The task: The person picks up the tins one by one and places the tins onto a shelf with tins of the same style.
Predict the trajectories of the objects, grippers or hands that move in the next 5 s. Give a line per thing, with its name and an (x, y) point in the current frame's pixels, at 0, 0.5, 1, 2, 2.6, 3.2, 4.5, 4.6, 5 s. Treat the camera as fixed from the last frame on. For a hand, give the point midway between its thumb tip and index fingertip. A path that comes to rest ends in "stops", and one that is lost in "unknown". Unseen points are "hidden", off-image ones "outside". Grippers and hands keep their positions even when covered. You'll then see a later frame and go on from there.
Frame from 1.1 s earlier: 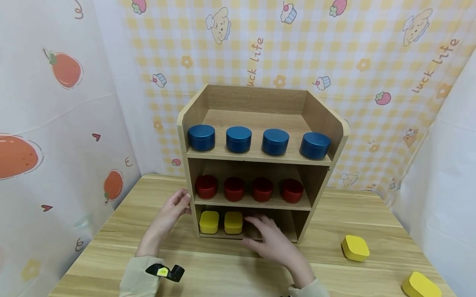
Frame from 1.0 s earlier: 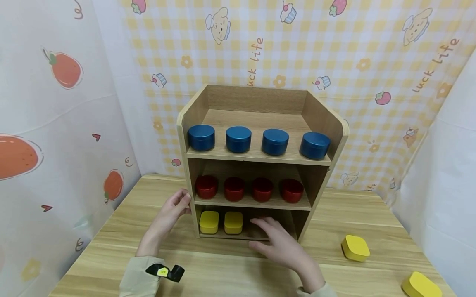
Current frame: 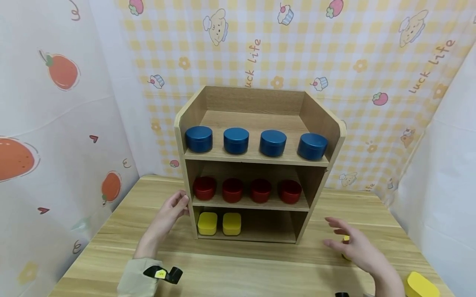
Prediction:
yellow square tin: (353, 248) (353, 248) (353, 248) (353, 248) (349, 246) (333, 243) (269, 237) (266, 234) (257, 225)
right hand: (324, 231) (351, 235) (350, 242) (348, 246) (344, 246) (327, 247) (261, 239) (259, 236) (251, 225)

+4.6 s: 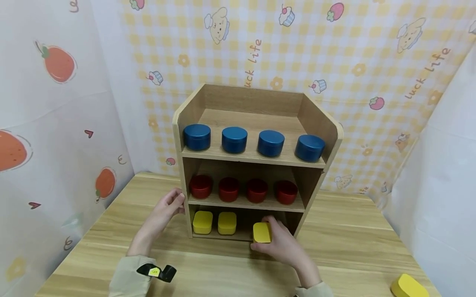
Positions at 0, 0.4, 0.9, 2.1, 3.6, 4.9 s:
yellow square tin: (262, 234) (253, 225) stops
right hand: (254, 236) (246, 225) (243, 222) (245, 221) (288, 239) (386, 262)

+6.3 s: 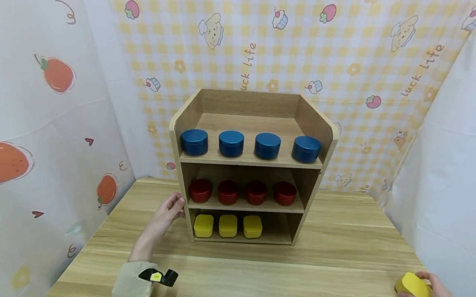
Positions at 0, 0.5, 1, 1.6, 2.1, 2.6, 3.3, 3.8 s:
yellow square tin: hidden hidden (404, 280) (363, 257) (325, 249) (299, 250) (278, 242) (274, 231)

